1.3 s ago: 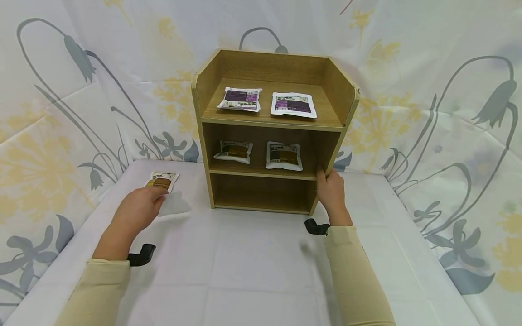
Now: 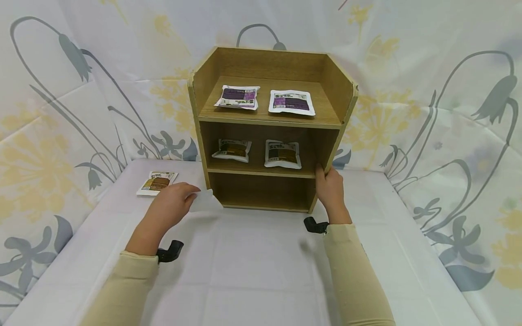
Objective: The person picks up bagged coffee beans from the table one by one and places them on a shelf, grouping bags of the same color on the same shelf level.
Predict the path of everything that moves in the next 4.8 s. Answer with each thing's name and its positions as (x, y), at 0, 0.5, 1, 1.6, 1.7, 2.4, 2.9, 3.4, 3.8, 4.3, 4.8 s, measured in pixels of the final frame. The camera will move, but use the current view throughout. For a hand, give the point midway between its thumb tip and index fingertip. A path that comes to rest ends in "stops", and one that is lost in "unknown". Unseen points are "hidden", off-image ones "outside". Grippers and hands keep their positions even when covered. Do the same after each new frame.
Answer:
white and brown coffee bag: (204, 201) (217, 199) (227, 197) (233, 196) (234, 196) (238, 196) (238, 194) (238, 190) stops
left hand: (200, 194) (214, 192) (225, 191) (231, 190) (233, 191) (241, 200) stops

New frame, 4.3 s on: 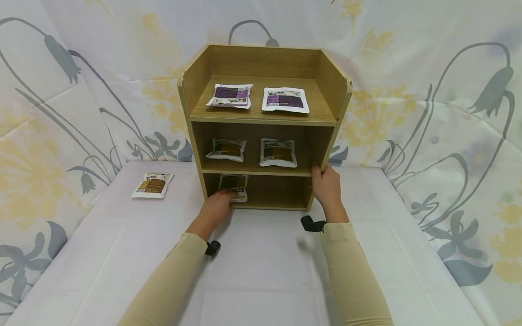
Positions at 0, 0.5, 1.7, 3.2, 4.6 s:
left hand: (238, 200) (238, 201) (221, 212) (182, 203) (164, 193)

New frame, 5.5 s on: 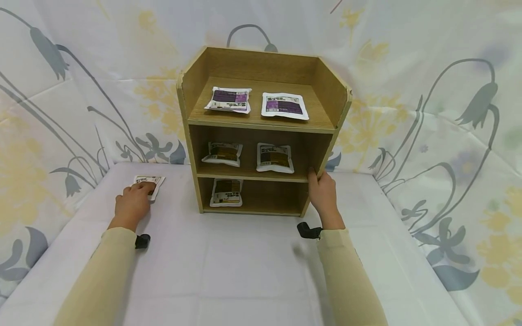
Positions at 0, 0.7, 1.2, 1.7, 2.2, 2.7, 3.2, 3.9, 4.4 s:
white and brown coffee bag: (147, 187) (152, 186) (158, 189) (161, 193) (163, 197) (167, 203) (175, 207) (194, 214) (213, 214)
left hand: (155, 191) (157, 188) (159, 184) (160, 183) (164, 184) (170, 186) (175, 190) (194, 197) (212, 198)

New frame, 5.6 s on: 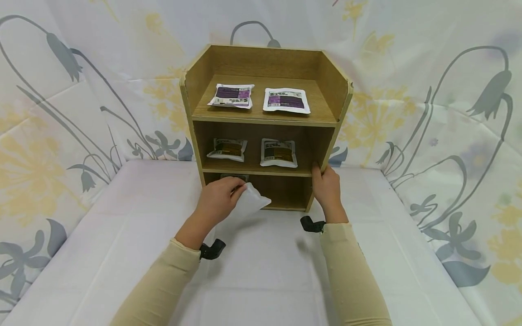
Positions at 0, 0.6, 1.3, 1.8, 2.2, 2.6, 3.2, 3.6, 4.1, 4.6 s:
white and brown coffee bag: (249, 199) (259, 197) (272, 194) (277, 196) (272, 198) (272, 196) (273, 193) stops
left hand: (248, 188) (260, 186) (274, 187) (283, 198) (282, 207) (280, 209) (280, 205) (279, 204) stops

